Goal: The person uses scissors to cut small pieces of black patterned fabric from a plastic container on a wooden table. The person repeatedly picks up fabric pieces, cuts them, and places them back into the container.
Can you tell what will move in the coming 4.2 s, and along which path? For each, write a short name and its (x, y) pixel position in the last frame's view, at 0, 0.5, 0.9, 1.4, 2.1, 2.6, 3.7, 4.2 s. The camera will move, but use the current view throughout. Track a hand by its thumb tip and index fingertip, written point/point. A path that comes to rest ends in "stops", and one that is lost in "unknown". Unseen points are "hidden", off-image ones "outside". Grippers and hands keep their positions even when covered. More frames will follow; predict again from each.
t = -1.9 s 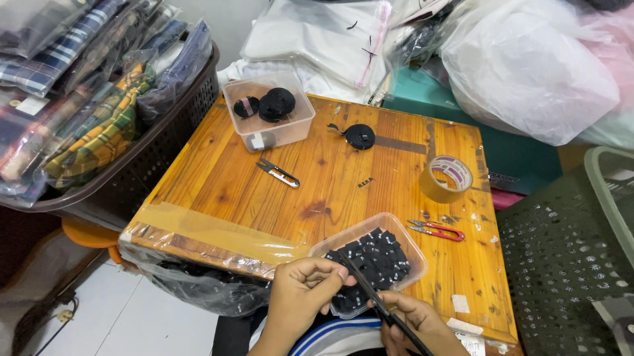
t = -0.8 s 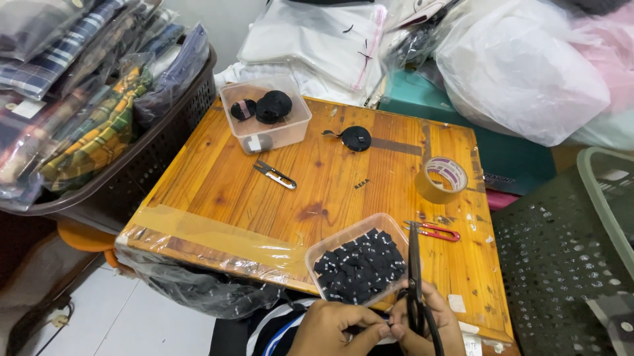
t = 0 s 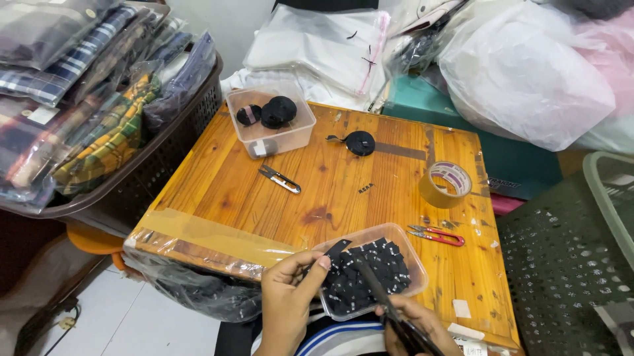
large black scissors: (389, 311) (389, 311) (388, 312) (389, 314) (397, 310) (426, 291) (386, 315) (386, 315)
black fabric label strip: (329, 254) (344, 271) (343, 272) (343, 272) (336, 277) (382, 326) (346, 272) (344, 272)
left hand: (327, 260)/(328, 257) (351, 276)/(354, 271) (352, 276)/(355, 272) (350, 274)/(355, 272) (349, 274)/(353, 273) (387, 328)/(388, 328) (349, 275)/(355, 280) (346, 274)/(354, 280)
right hand: (404, 343)/(374, 314) (409, 345)/(369, 309) (394, 334)/(371, 311) (390, 331)/(371, 310) (398, 334)/(380, 306) (396, 323)/(410, 283) (391, 334)/(370, 309) (390, 331)/(371, 310)

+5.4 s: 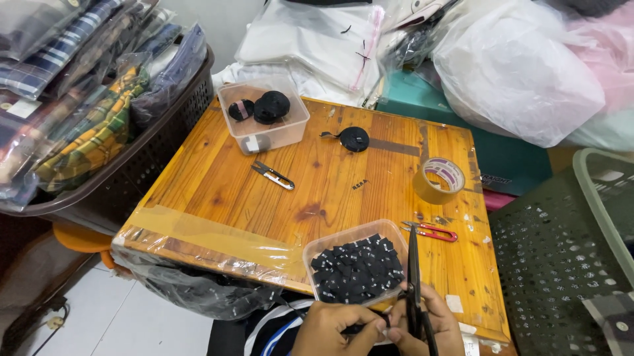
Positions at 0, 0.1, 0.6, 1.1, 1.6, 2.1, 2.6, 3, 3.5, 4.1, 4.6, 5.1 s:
large black scissors: (414, 295) (414, 296) (428, 288) (378, 315) (381, 314) (379, 313) (382, 310) (418, 286) (443, 288) (381, 315) stops
black fabric label strip: (380, 324) (382, 322) (341, 312) (331, 261) (338, 268) (336, 268) (335, 264) (350, 322) (383, 321) (332, 261) (338, 269) (338, 268)
left hand: (380, 322)/(383, 331) (384, 323)/(386, 332) (370, 310)/(371, 313) (325, 268)/(332, 268) (341, 274)/(347, 276) (339, 271)/(345, 275) (338, 269)/(342, 270) (376, 318)/(380, 326) (379, 323)/(379, 324) (329, 269)/(332, 267) (340, 275)/(346, 276) (341, 274)/(346, 274)
right hand: (387, 330)/(401, 285) (388, 329)/(401, 286) (425, 335)/(415, 280) (386, 325)/(364, 310) (385, 331)/(362, 306) (380, 331)/(364, 300) (378, 328)/(365, 304) (398, 333)/(407, 280) (411, 319)/(428, 280) (392, 351)/(370, 300) (383, 332)/(363, 303) (383, 325)/(362, 305)

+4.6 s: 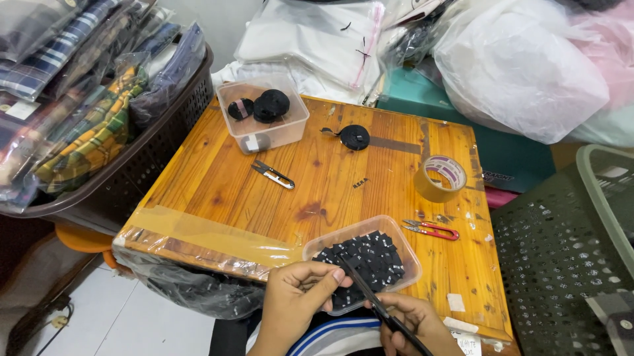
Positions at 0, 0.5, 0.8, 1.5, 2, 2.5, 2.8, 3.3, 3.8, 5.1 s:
large black scissors: (381, 311) (381, 310) (381, 310) (379, 306) (420, 286) (395, 271) (415, 256) (388, 297) (415, 290) hidden
black fabric label strip: (338, 268) (337, 267) (338, 267) (333, 261) (335, 294) (350, 290) (346, 281) (350, 296) (371, 295) (341, 267)
left hand: (340, 274)/(346, 275) (341, 273)/(346, 273) (341, 271)/(347, 271) (338, 267)/(343, 269) (353, 293)/(356, 294) (347, 297)/(350, 286) (329, 290)/(335, 277) (346, 294)/(352, 294) (365, 305)/(371, 302) (337, 274)/(346, 272)
right hand: (384, 330)/(364, 301) (383, 324)/(362, 303) (381, 323)/(363, 303) (378, 323)/(363, 302) (417, 306)/(403, 274) (364, 286)/(381, 251) (385, 268)/(398, 240) (358, 311)/(383, 272) (382, 299)/(405, 266) unknown

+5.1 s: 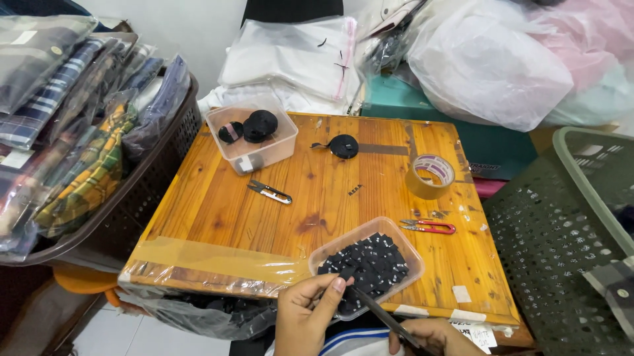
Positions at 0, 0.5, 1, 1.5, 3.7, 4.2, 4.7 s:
large black scissors: hidden (395, 324) (397, 324) (397, 320) (429, 326) (411, 340) (404, 335)
black fabric label strip: (346, 275) (349, 283) (354, 288) (348, 281) (358, 294) stops
left hand: (343, 282)/(351, 279) (349, 289)/(360, 284) (355, 292)/(367, 295) (348, 285)/(359, 288) (355, 296)/(361, 297) (353, 297)/(362, 303) (357, 298)/(366, 308)

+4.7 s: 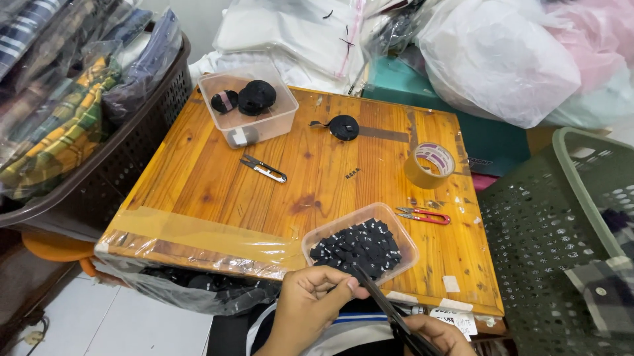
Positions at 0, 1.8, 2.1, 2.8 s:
large black scissors: (394, 318) (395, 318) (400, 310) (414, 287)
black fabric label strip: (356, 277) (355, 274) (352, 271) (392, 316)
left hand: (356, 280)/(364, 290) (353, 276)/(359, 284) (352, 273)/(358, 281) (395, 313)/(398, 330)

